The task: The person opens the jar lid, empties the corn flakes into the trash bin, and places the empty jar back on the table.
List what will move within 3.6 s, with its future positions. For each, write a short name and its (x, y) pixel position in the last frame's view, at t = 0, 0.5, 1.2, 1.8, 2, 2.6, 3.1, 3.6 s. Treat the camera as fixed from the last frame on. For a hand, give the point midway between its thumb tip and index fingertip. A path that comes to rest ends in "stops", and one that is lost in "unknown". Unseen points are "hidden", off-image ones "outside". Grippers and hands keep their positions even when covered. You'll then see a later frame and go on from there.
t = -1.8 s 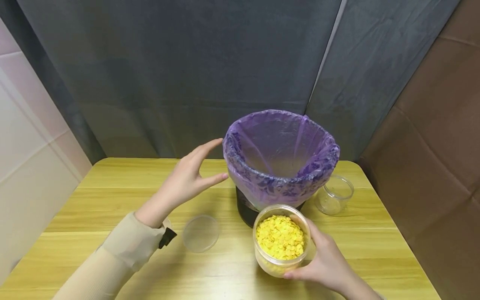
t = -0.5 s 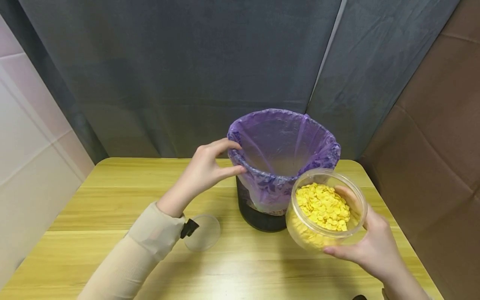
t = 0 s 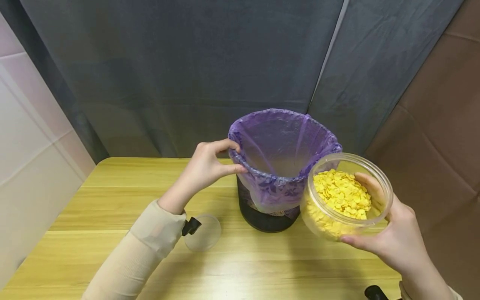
clear plastic cereal jar: (346, 198) (358, 184) (368, 152) (364, 124) (367, 120) (367, 107) (364, 98) hidden
right hand: (337, 207) (348, 194) (357, 163) (354, 135) (355, 130) (359, 115) (355, 108) unknown

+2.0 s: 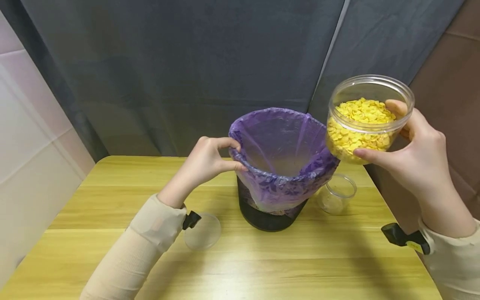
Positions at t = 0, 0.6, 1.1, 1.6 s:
clear plastic cereal jar: (368, 119) (368, 107) (366, 97) hidden
right hand: (357, 129) (360, 114) (357, 107) unknown

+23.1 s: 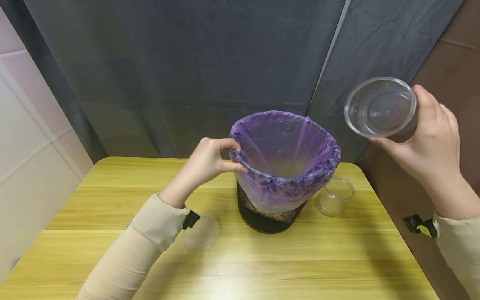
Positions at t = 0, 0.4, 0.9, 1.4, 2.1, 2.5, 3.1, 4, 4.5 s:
clear plastic cereal jar: (383, 110) (399, 113) (410, 129) (406, 146) (399, 169) (396, 175) (388, 186) (374, 196) (370, 203)
right hand: (381, 114) (389, 121) (399, 136) (397, 152) (390, 175) (387, 182) (380, 193) (367, 202) (364, 208)

